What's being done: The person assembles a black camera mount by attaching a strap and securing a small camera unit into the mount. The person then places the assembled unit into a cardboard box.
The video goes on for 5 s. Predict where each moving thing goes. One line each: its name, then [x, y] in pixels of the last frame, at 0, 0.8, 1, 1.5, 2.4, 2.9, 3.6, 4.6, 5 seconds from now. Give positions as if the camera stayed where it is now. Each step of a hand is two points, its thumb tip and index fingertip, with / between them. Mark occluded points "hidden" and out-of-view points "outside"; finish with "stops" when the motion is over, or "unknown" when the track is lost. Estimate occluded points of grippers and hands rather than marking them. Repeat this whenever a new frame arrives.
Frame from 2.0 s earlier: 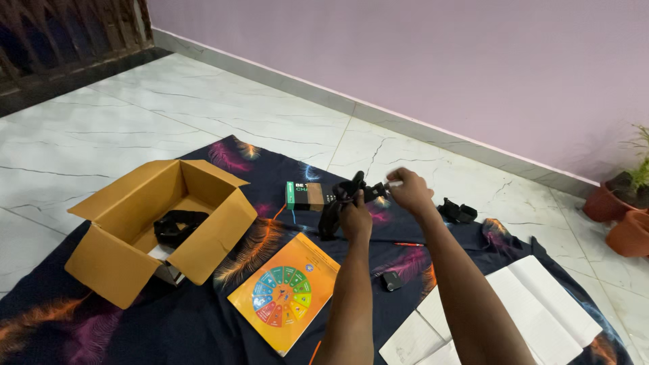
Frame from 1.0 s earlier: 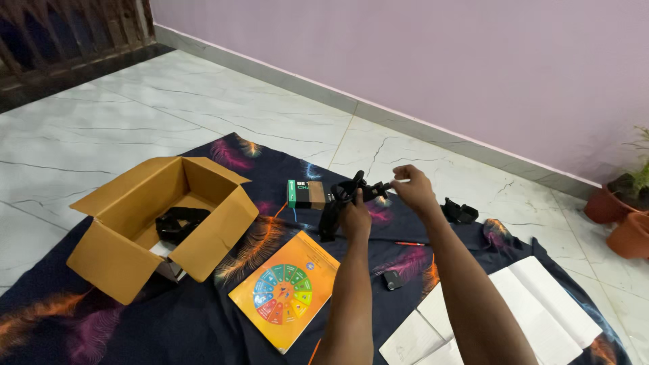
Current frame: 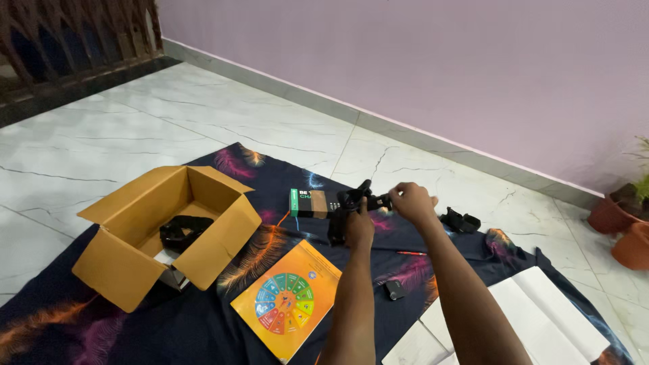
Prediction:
left hand: [365, 199]/[361, 210] [361, 199]/[357, 208] [361, 199]/[350, 201] [361, 200]/[356, 208] [361, 199]/[358, 212] stops

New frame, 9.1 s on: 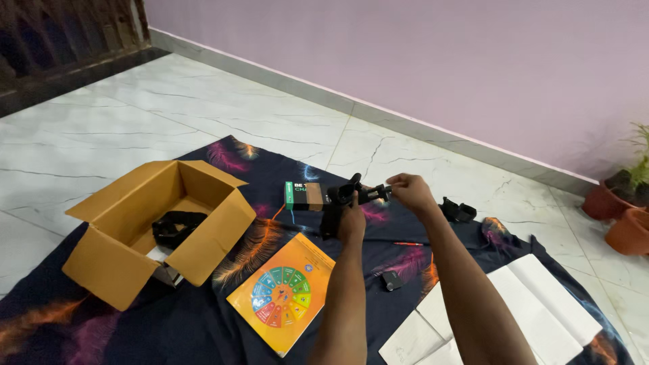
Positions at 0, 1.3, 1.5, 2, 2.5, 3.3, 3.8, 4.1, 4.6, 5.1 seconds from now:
left hand: [358, 203]/[355, 193] [360, 199]/[347, 209] [359, 197]/[346, 207] [358, 190]/[348, 202] [358, 190]/[349, 200] [354, 192]/[346, 201] [355, 192]/[347, 202] [356, 194]/[348, 205] [357, 194]/[350, 205] [356, 194]/[346, 200]
right hand: [393, 186]/[387, 183] [400, 191]/[396, 203] [395, 192]/[394, 207] [396, 189]/[392, 187] [394, 185]/[398, 192] [394, 185]/[395, 196] [394, 183]/[393, 195] [397, 186]/[394, 190] [392, 189]/[397, 200] [390, 190]/[388, 194]

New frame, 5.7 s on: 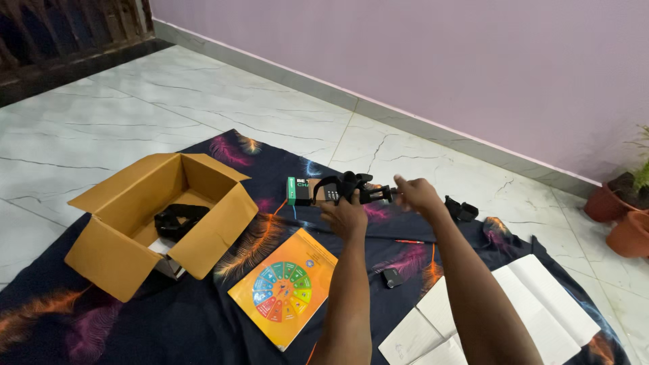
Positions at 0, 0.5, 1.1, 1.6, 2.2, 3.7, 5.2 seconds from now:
black camera mount with strap: [352, 188] [352, 187] [353, 187] [350, 188] [352, 190] [351, 189] [384, 200]
left hand: [358, 190]/[349, 199] [357, 190]/[348, 198] [357, 190]/[348, 196] [356, 190]/[347, 198] [358, 191]/[348, 199] [356, 192]/[349, 202] [394, 197]/[380, 194]
right hand: [398, 182]/[401, 201] [398, 188]/[394, 186] [393, 190]/[399, 201] [395, 185]/[395, 195] [395, 190]/[393, 191] [395, 185]/[393, 184] [408, 173]/[408, 178]

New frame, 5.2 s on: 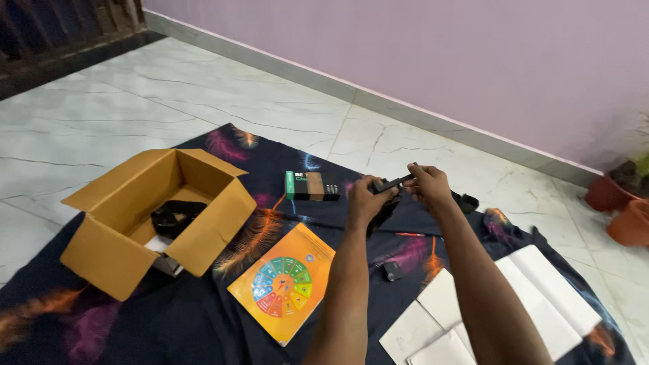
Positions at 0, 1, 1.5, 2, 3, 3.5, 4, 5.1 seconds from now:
black camera mount with strap: [386, 193] [403, 200] [403, 214] [392, 218] [395, 203] [385, 202] [363, 206] [373, 199]
left hand: [397, 190]/[382, 186] [385, 181]/[381, 187] [390, 186]/[390, 190] [389, 187]/[392, 196] [371, 166]/[372, 170] [382, 182]/[367, 176] [361, 186]/[349, 182] [367, 169]/[361, 178]
right hand: [411, 165]/[410, 170] [422, 205]/[421, 196] [421, 200]/[422, 193] [410, 203]/[403, 196] [405, 222]/[394, 216] [408, 233]/[396, 220] [413, 198]/[405, 194] [377, 219]/[388, 213]

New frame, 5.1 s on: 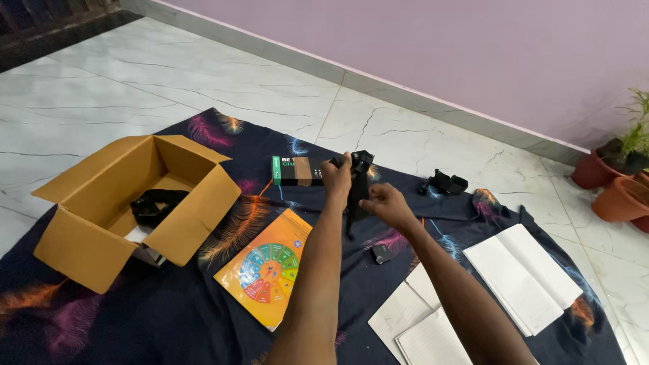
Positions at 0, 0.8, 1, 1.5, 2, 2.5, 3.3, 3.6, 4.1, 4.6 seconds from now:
black camera mount with strap: [357, 182] [354, 181] [354, 178] [371, 172] [369, 172] [373, 187] [398, 177] [394, 179] [382, 160] [397, 157]
left hand: [349, 153]/[345, 163] [342, 159]/[326, 160] [347, 162]/[331, 161] [366, 160]/[351, 157] [366, 161]/[355, 160] [367, 180]/[378, 166] [399, 172]/[392, 174] [394, 175]/[389, 172] [373, 144]/[373, 148] [387, 141]/[388, 146]
right hand: [361, 203]/[372, 196] [380, 206]/[366, 203] [377, 199]/[366, 197] [379, 175]/[376, 160] [373, 177]/[375, 158] [383, 172]/[385, 170] [413, 168]/[415, 167] [410, 168]/[410, 168] [403, 184]/[388, 179] [386, 188]/[387, 178]

